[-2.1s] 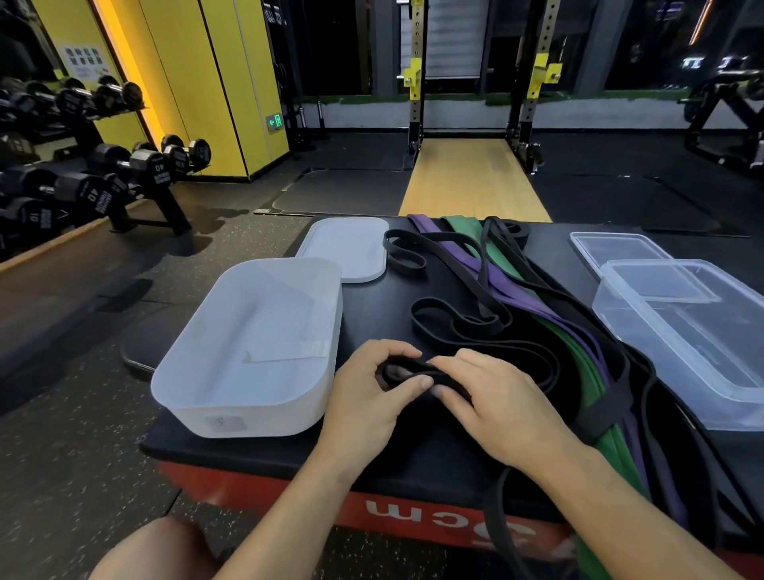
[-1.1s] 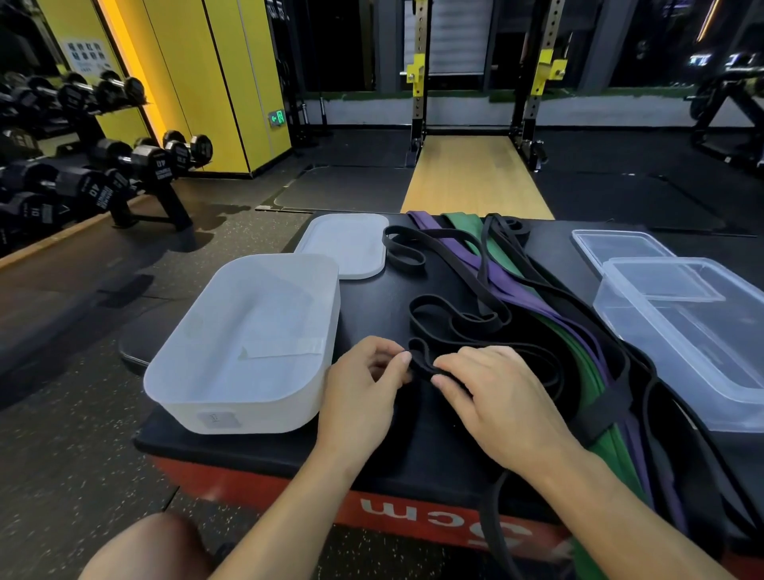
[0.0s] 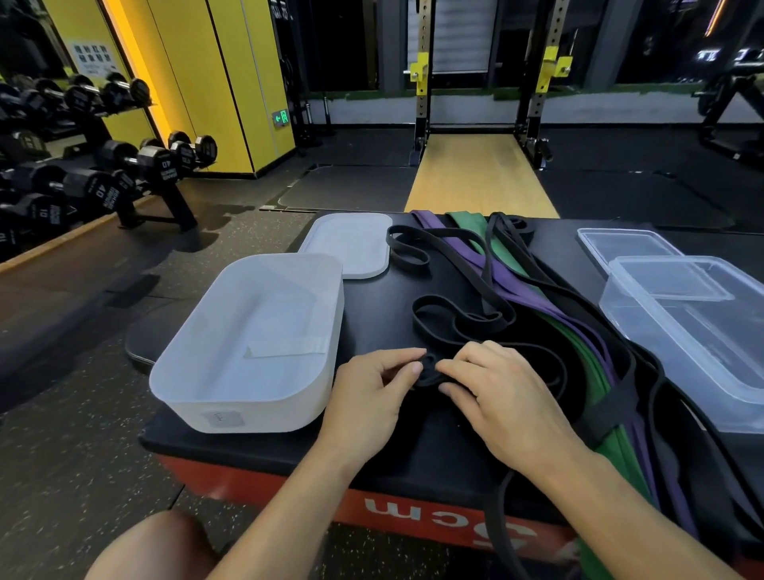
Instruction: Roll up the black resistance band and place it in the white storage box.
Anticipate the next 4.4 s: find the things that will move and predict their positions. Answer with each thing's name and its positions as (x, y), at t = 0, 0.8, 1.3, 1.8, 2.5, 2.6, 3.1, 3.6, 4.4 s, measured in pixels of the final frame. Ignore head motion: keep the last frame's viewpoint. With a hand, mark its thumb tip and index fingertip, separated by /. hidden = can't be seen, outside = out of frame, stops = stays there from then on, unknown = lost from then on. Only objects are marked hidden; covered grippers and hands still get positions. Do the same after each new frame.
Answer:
black resistance band: (430, 366) (431, 367) (434, 374) (436, 375) (436, 375) (436, 376) (437, 376) (440, 385) (448, 387)
left hand: (416, 362)/(426, 346) (414, 357)/(432, 344) (418, 364)/(437, 364) (421, 360)/(442, 363) (423, 357)/(441, 368) (424, 358)/(440, 367) (434, 356)/(425, 361) (434, 368)/(404, 362) (443, 376)/(419, 371)
right hand: (443, 388)/(437, 371) (452, 376)/(433, 352) (456, 386)/(436, 367) (452, 378)/(430, 358) (446, 383)/(437, 365) (447, 384)/(434, 366) (446, 382)/(436, 366) (439, 396)/(432, 378) (429, 402)/(432, 387)

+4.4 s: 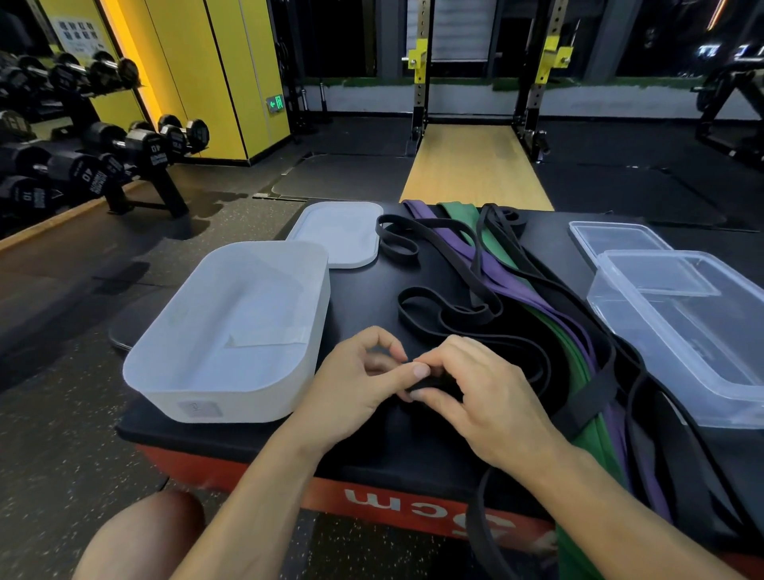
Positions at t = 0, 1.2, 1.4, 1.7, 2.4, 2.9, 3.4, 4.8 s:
black resistance band: (430, 379) (433, 384) (436, 382) (435, 379) (435, 385) (437, 390) (432, 386) (437, 400)
left hand: (425, 368)/(402, 363) (428, 391)/(427, 377) (430, 377)/(418, 353) (434, 382)/(416, 369) (433, 385)/(408, 374) (438, 384)/(430, 376) (436, 387)/(427, 380) (423, 392)/(437, 335)
right hand: (410, 394)/(414, 379) (427, 402)/(411, 368) (422, 403)/(427, 373) (418, 407)/(426, 375) (424, 405)/(419, 373) (416, 412)/(433, 394) (444, 400)/(426, 385) (439, 416)/(440, 391)

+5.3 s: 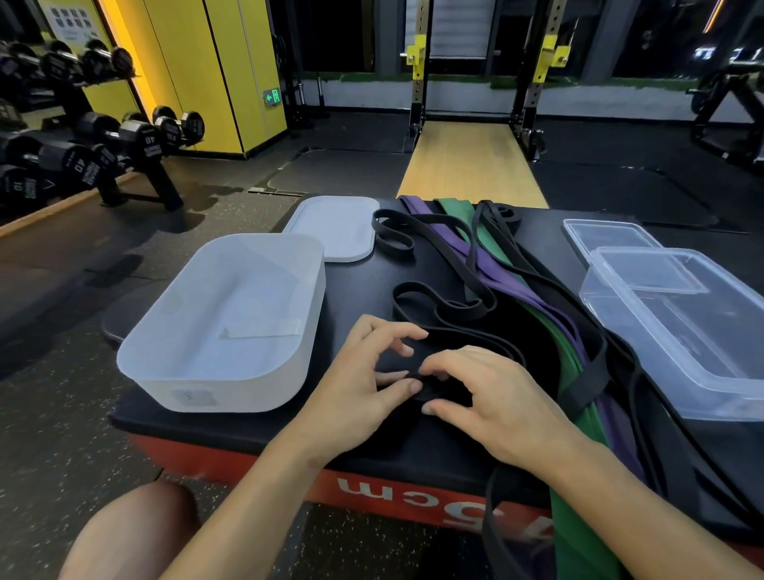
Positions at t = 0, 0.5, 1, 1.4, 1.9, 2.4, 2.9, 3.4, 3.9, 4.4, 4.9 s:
left hand: (416, 382)/(429, 336) (439, 383)/(427, 373) (435, 385)/(422, 372) (425, 382)/(426, 362) (437, 385)/(433, 369) (435, 381)/(444, 363) (433, 381)/(440, 362) (433, 388)/(436, 352) (433, 394)/(430, 319) (435, 399)/(431, 332) (418, 404)/(422, 336)
right hand: (423, 408)/(419, 374) (418, 412)/(439, 386) (444, 403)/(414, 368) (426, 402)/(423, 365) (430, 406)/(443, 391) (463, 399)/(453, 370) (443, 404)/(447, 390) (449, 399)/(437, 371) (456, 401)/(440, 393) (447, 394)/(418, 376) (434, 405)/(421, 360)

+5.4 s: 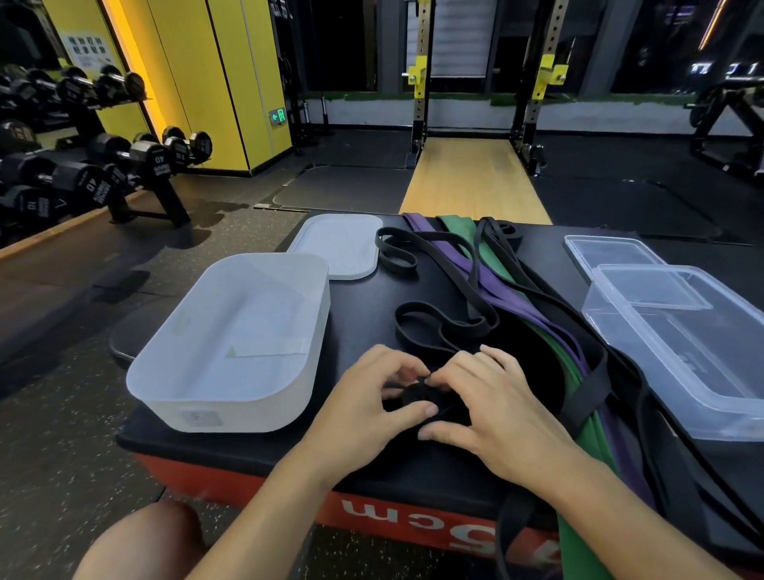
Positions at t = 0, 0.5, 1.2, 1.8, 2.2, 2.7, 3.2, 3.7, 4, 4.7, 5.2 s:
left hand: (432, 407)/(432, 375) (442, 410)/(425, 372) (435, 396)/(423, 375) (438, 397)/(428, 365) (438, 395)/(429, 367) (438, 395)/(428, 369) (438, 395)/(428, 366) (437, 394)/(427, 355) (429, 397)/(428, 380) (426, 404)/(428, 389) (432, 390)/(415, 371)
right hand: (416, 426)/(423, 383) (430, 425)/(418, 370) (418, 422)/(414, 369) (458, 431)/(455, 423) (470, 408)/(474, 403) (458, 416)/(463, 415) (451, 430)/(453, 419) (451, 418)/(425, 372) (431, 424)/(431, 393) (442, 421)/(439, 403) (422, 425)/(420, 377)

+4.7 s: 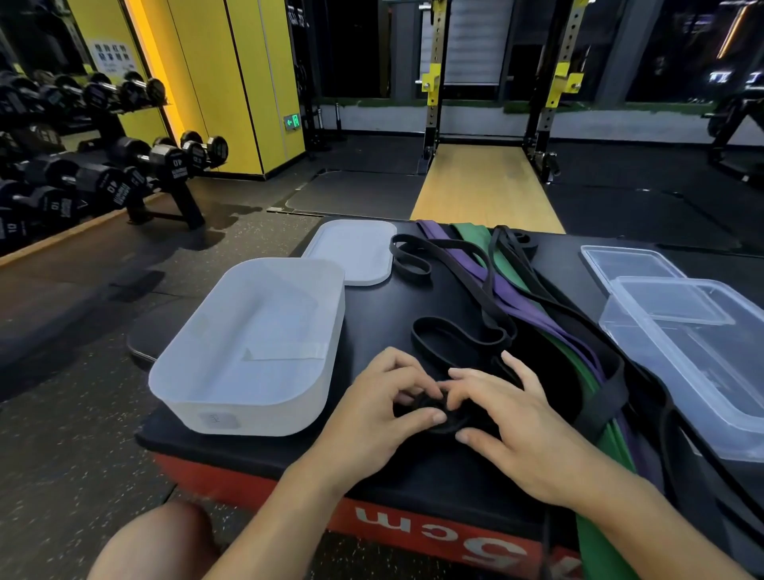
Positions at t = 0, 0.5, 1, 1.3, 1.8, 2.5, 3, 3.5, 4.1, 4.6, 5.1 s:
left hand: (441, 413)/(444, 398) (448, 400)/(430, 379) (442, 394)/(429, 378) (446, 398)/(430, 378) (442, 404)/(439, 371) (443, 418)/(429, 327) (452, 406)/(438, 384) (441, 405)/(439, 379) (441, 411)/(432, 366) (442, 401)/(433, 384) (454, 420)/(438, 388)
right hand: (457, 431)/(454, 413) (438, 435)/(435, 386) (457, 421)/(438, 369) (467, 432)/(463, 426) (458, 425)/(445, 392) (437, 432)/(434, 351) (435, 431)/(435, 373) (423, 442)/(446, 398) (467, 435)/(432, 359) (441, 444)/(436, 388) (464, 432)/(441, 378)

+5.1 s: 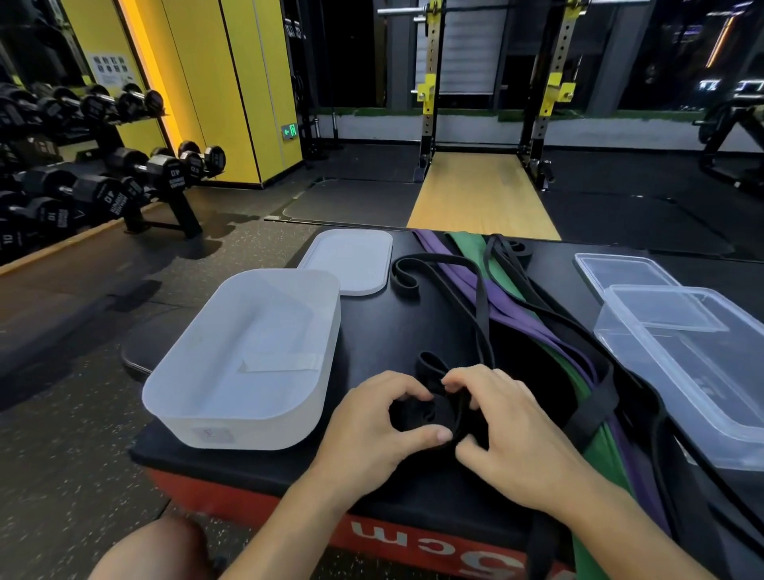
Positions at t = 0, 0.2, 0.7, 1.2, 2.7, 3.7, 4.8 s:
left hand: (449, 432)/(433, 398) (448, 436)/(435, 400) (448, 435)/(437, 401) (448, 435)/(439, 401) (448, 440)/(446, 403) (441, 417)/(438, 388) (446, 447)/(447, 397)
right hand: (460, 443)/(437, 388) (456, 441)/(451, 402) (467, 417)/(462, 393) (458, 401)/(438, 373) (427, 467)/(433, 385) (462, 404)/(454, 393) (449, 414)/(461, 420)

